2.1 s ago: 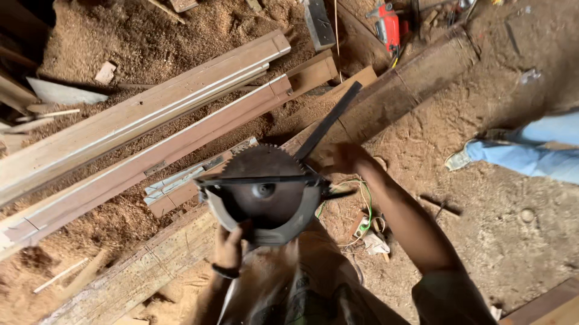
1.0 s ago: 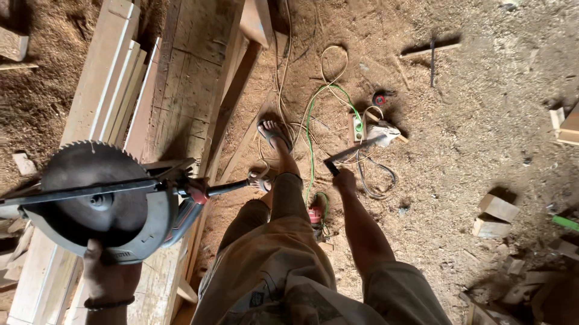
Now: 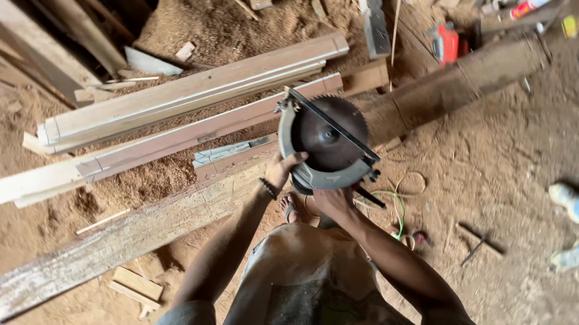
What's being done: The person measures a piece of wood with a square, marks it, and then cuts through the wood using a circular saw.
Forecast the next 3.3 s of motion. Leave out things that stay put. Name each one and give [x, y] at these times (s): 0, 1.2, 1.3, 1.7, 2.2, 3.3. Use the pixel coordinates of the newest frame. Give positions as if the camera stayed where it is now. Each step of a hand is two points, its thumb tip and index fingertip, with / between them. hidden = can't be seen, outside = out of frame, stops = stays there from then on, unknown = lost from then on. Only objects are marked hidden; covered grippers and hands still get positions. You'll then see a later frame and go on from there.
red circular saw: [327, 144] [431, 92] [434, 93] [435, 99] [439, 101] [458, 107]
left hand: [315, 160]/[307, 150] [444, 104]/[421, 108] [455, 112]/[432, 110] [448, 122]/[428, 119] [284, 150]/[269, 146] [265, 154]/[264, 160]
right hand: [309, 193]/[311, 185] [472, 105]/[451, 101] [480, 106]/[457, 101] [489, 105]/[468, 99] [479, 109]/[477, 105] [500, 123]/[488, 111]

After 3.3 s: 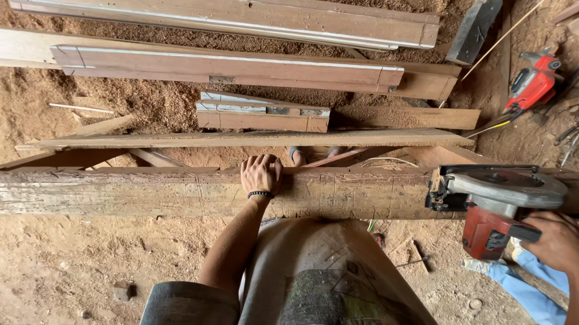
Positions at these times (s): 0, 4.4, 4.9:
red circular saw: [496, 204] [496, 274] [517, 310]
right hand: [520, 249]/[519, 229] [478, 275]/[472, 277] [509, 317]/[492, 320]

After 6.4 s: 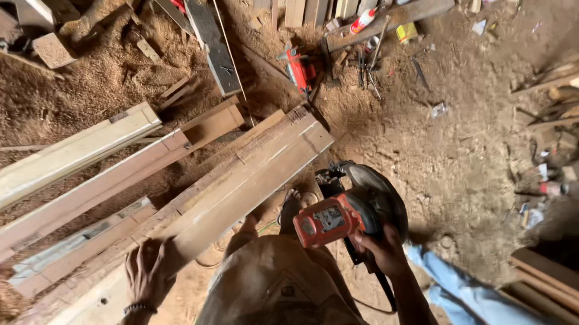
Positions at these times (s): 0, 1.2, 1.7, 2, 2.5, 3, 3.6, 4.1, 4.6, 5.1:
red circular saw: [353, 213] [379, 139] [375, 143] [373, 141] stops
long wooden plank with white edge: [194, 230] [232, 185] [236, 180] [233, 182] [229, 184] [231, 185] [230, 187] stops
left hand: [172, 280]/[170, 246] [324, 138]/[304, 109] [335, 126]/[300, 104] stops
right hand: [357, 238]/[357, 241] [395, 163]/[387, 154] [393, 165]/[388, 157] [397, 166]/[392, 156] [399, 164]/[394, 157] [398, 164]/[393, 156] stops

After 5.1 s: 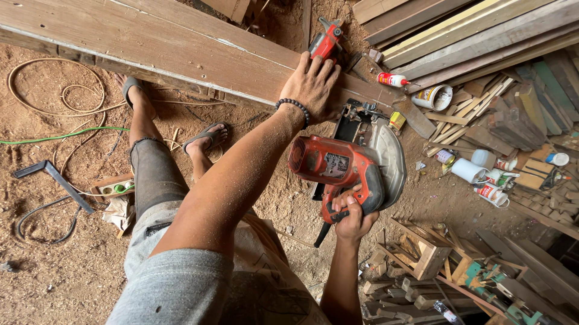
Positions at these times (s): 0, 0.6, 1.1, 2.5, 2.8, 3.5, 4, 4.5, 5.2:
red circular saw: [351, 163] [351, 161] [353, 158] [356, 152] [357, 149] [360, 142] [362, 139] [363, 135] [363, 132]
left hand: [342, 123]/[339, 69] [343, 121]/[339, 69] [345, 117]/[339, 69] [336, 79]/[337, 73] [345, 89]/[340, 68] [337, 70]/[341, 66] [340, 66]/[344, 63] stops
right hand: [350, 204]/[354, 192] [352, 202]/[355, 191] [354, 199]/[356, 188] [357, 194]/[359, 181] [357, 191]/[359, 178] [362, 185]/[364, 173] [364, 181]/[365, 171] [365, 177]/[367, 166] [364, 172]/[365, 165]

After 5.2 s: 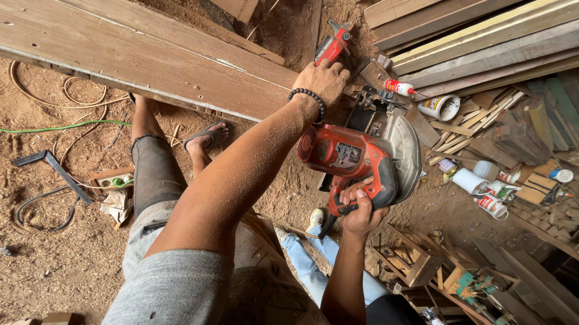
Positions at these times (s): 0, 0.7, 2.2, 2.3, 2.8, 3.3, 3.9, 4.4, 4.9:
red circular saw: [362, 155] [363, 148] [382, 126] [379, 125] [375, 124] [380, 129] [328, 217] [309, 222] [303, 217]
long wooden plank with white edge: [172, 61] [170, 62] [151, 49] [152, 48] [142, 44] [154, 54] [167, 63] [196, 74] [195, 79]
left hand: [341, 84]/[346, 80] [351, 87]/[344, 81] [290, 94]/[295, 73] [287, 90]/[290, 77] [293, 88]/[290, 77] [299, 91]/[292, 77] [270, 140]/[312, 99] [276, 129]/[290, 94] [282, 138]/[290, 98]
right hand: [360, 197]/[361, 189] [361, 189]/[365, 178] [367, 167]/[365, 169] [364, 167]/[375, 150] [360, 166]/[372, 148] [361, 163]/[361, 159] [317, 251]/[316, 252] [295, 246]/[298, 238] [288, 239]/[291, 230]

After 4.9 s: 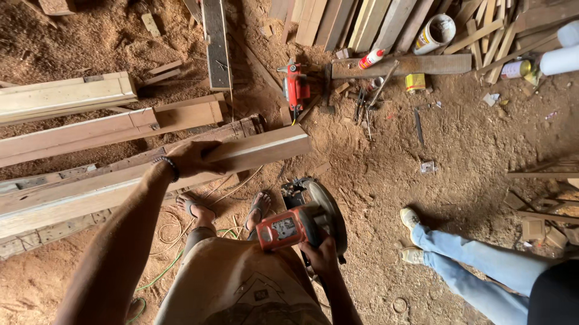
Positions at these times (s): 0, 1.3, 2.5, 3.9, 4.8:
red circular saw: [304, 222] [291, 231] [286, 227] [304, 217] [306, 228]
long wooden plank with white edge: [145, 182] [93, 229] [120, 201] [150, 185] [153, 185]
left hand: [226, 177]/[225, 149] outside [121, 234]/[114, 177] [206, 192]/[203, 147] [191, 196]/[197, 155]
right hand: [302, 248]/[302, 239] [290, 245]/[294, 261] [289, 239]/[293, 254] [313, 255]/[313, 242] [312, 259]/[312, 244]

